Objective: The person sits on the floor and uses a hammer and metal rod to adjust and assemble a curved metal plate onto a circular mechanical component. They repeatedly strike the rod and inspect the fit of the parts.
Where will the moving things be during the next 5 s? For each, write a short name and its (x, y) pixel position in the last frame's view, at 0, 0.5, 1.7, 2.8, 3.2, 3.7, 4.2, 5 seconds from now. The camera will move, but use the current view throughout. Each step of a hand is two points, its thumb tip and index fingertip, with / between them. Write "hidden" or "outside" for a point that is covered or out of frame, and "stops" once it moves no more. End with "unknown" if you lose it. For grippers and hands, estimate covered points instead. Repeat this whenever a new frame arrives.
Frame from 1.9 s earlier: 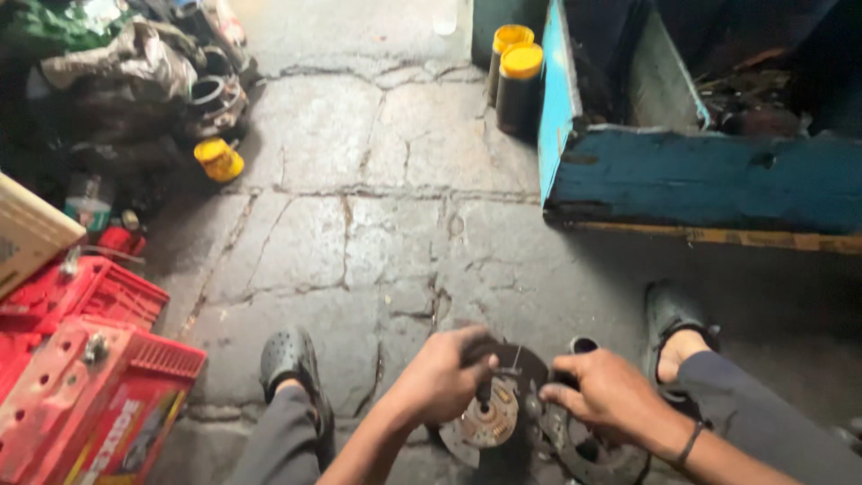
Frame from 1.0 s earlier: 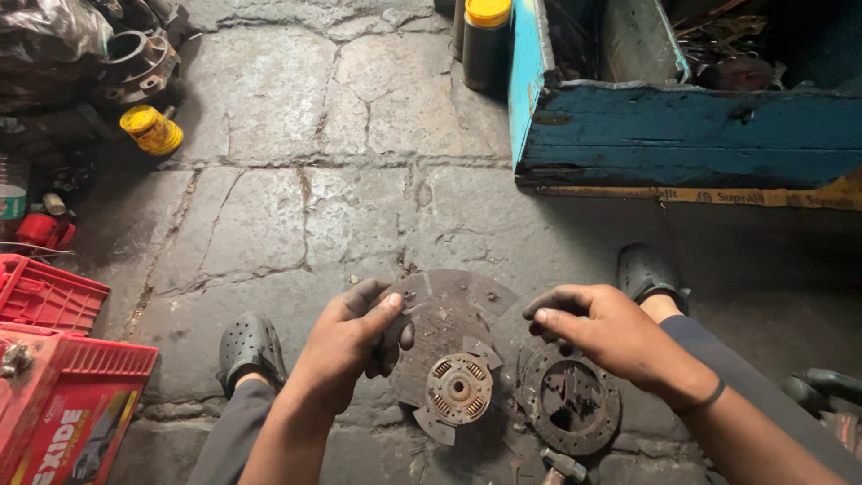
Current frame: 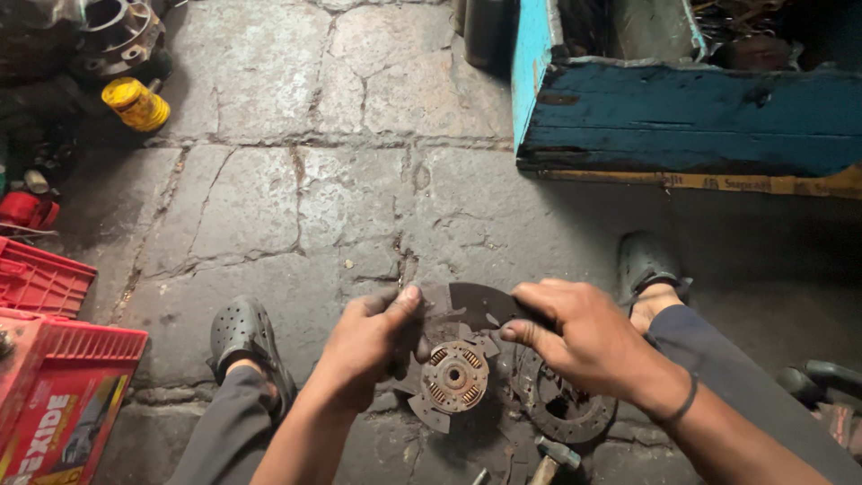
curved flat metal plate: (466, 302) (471, 310) (453, 303) (447, 280) (446, 277) (450, 283) (458, 261) (458, 281)
long flat screwdriver: hidden hidden hidden hidden (539, 356) (540, 351) (548, 341) (543, 349)
left hand: (416, 286)/(427, 311) (423, 321)/(434, 319) (434, 282)/(418, 304) (429, 264)/(402, 304) (416, 266)/(405, 305) (418, 272)/(427, 310) (399, 274)/(416, 301) (435, 302)/(435, 304)
right hand: (501, 331)/(519, 308) (520, 329)/(494, 316) (458, 320)/(484, 305) (466, 290)/(508, 302) (510, 288)/(497, 291) (506, 283)/(504, 288) (550, 245)/(550, 257) (526, 262)/(527, 278)

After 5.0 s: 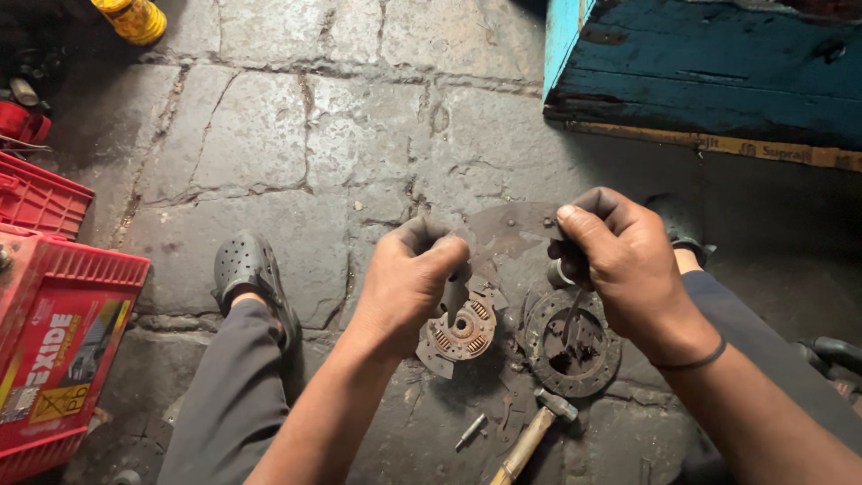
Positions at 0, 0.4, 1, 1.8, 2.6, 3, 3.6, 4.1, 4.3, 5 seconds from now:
curved flat metal plate: (488, 226) (493, 225) (463, 230) (420, 204) (339, 178) (336, 172) (384, 159) (399, 156) (385, 154) (353, 150)
long flat screwdriver: (575, 304) (578, 303) (594, 300) (566, 240) (496, 269) (487, 266) (492, 256) (562, 201) (618, 117) (665, 101)
left hand: (460, 247)/(459, 250) (464, 257)/(476, 240) (434, 209)/(451, 246) (392, 210)/(416, 212) (314, 187)/(350, 186) (314, 191)/(350, 187) (417, 177)/(406, 167) (387, 167)/(406, 174) unknown
right hand: (566, 210)/(564, 228) (578, 205)/(574, 225) (597, 207)/(594, 222) (661, 176)/(653, 229) (558, 306)/(541, 280) (544, 306)/(529, 280) (550, 299)/(531, 273) (612, 212)/(598, 204) (644, 150)/(621, 147) (732, 152)/(692, 148)

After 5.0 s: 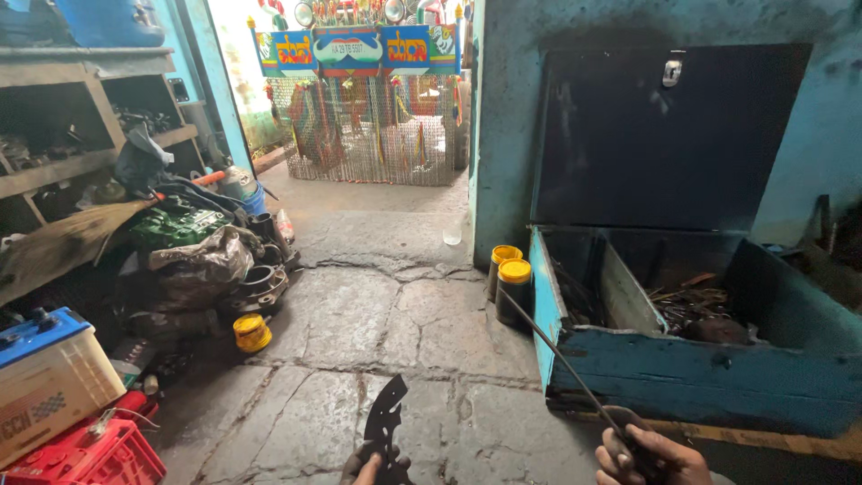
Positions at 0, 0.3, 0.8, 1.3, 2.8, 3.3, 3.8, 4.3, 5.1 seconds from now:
curved flat metal plate: (381, 424) (380, 424) (382, 445) (385, 450) (385, 465) (416, 452) (409, 449) (442, 469) outside
long flat screwdriver: (586, 391) (568, 380) (490, 326) (471, 322) (543, 429) (536, 453) (537, 450) (535, 433) (510, 448)
left hand: (375, 448)/(376, 436) (379, 448)/(386, 441) (368, 460)/(385, 453) (369, 468)/(392, 464) (366, 471)/(386, 475) (396, 466)/(413, 467) (395, 464)/(404, 460) outside outside
right hand: (638, 424)/(613, 422) (628, 421)/(605, 421) (538, 360)/(533, 364) (523, 361)/(520, 371) (579, 451)/(577, 460) outside outside (532, 477)/(522, 474) outside

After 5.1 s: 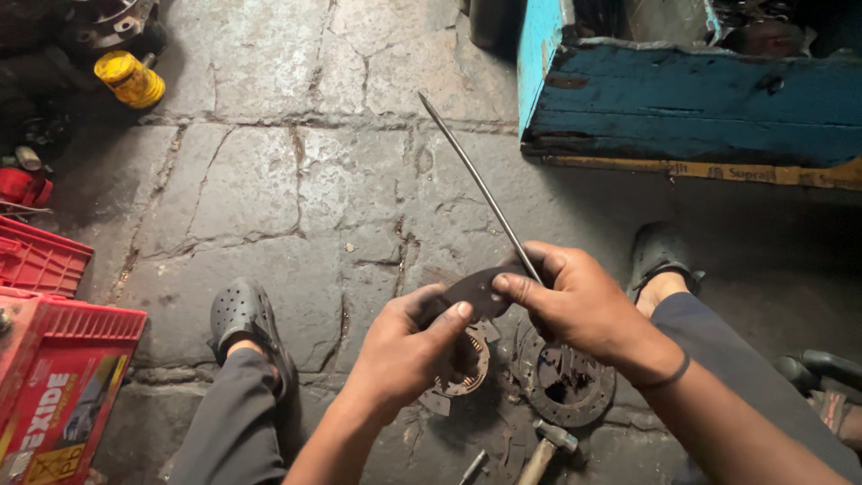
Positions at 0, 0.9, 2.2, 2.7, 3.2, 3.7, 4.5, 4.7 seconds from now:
curved flat metal plate: (469, 294) (446, 268) (481, 282) (485, 287) (480, 286) (473, 282) (477, 294) (478, 288)
long flat screwdriver: (504, 225) (540, 193) (556, 216) (558, 194) (567, 189) (552, 213) (533, 216) (547, 202)
left hand: (467, 306)/(473, 313) (416, 258)/(451, 283) (455, 275)/(467, 284) (463, 281)/(472, 289) (450, 277)/(459, 288) (437, 265)/(449, 279) (451, 269)/(454, 284) (450, 276)/(451, 279)
right hand: (502, 280)/(497, 287) (535, 229)/(517, 235) (514, 269)/(522, 244) (540, 229)/(538, 244) (540, 244)/(545, 239) (530, 257)/(534, 254) (520, 280)/(515, 253) (524, 265)/(529, 247)

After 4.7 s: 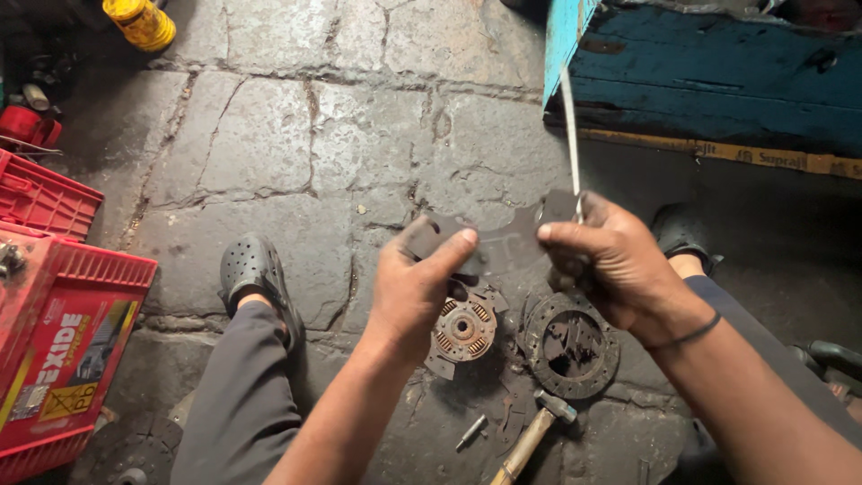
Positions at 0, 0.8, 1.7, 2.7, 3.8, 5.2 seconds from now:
curved flat metal plate: (496, 251) (500, 264) (481, 229) (499, 210) (516, 209) (485, 215)
long flat screwdriver: (574, 164) (556, 189) (565, 178) (575, 167) (608, 151) (586, 157)
left hand: (469, 236)/(469, 240) (519, 271)/(517, 253) (405, 200)/(438, 211) (463, 231)/(462, 227) (463, 242)/(472, 249) (440, 218)/(458, 231)
right hand: (545, 229)/(550, 212) (525, 250)/(528, 211) (540, 247)/(537, 216) (546, 239)/(558, 238) (583, 218)/(577, 211) (590, 220)/(563, 200)

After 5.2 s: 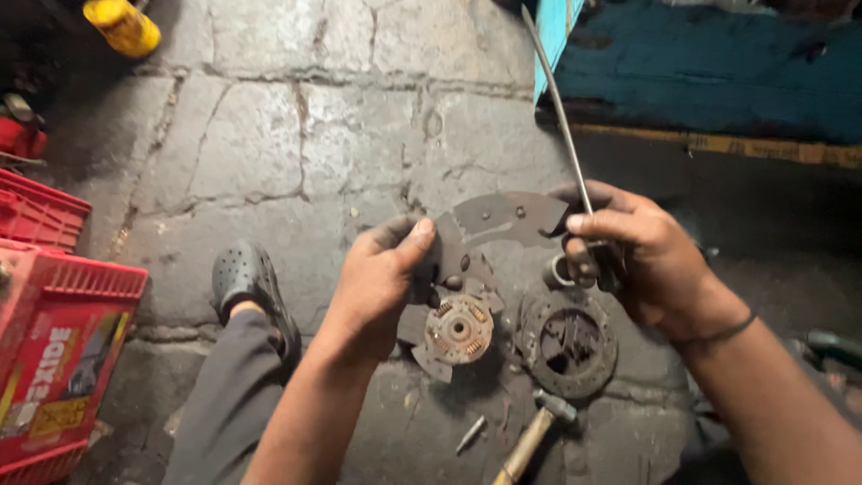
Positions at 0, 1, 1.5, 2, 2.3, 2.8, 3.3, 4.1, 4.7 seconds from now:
curved flat metal plate: (474, 218) (421, 201) (405, 197) (403, 192) (398, 196) (361, 191) (350, 181) (375, 192) (407, 202)
long flat screwdriver: (572, 159) (512, 193) (547, 201) (549, 204) (552, 196) (512, 213) (601, 167) (558, 164) (531, 169)
left hand: (429, 223)/(448, 235) (389, 211)/(405, 222) (375, 209)/(393, 231) (371, 202)/(385, 214) (368, 203)/(384, 227) (335, 206)/(346, 218) (330, 199)/(348, 220) (352, 202)/(368, 212) (357, 199)/(397, 239)
right hand: (578, 222)/(551, 202) (565, 238)/(535, 218) (589, 230)/(574, 217) (602, 236)/(581, 212) (583, 219)/(578, 200) (543, 218)/(580, 266) (611, 177)/(619, 201) (553, 223)/(551, 234) (544, 228)/(538, 229)

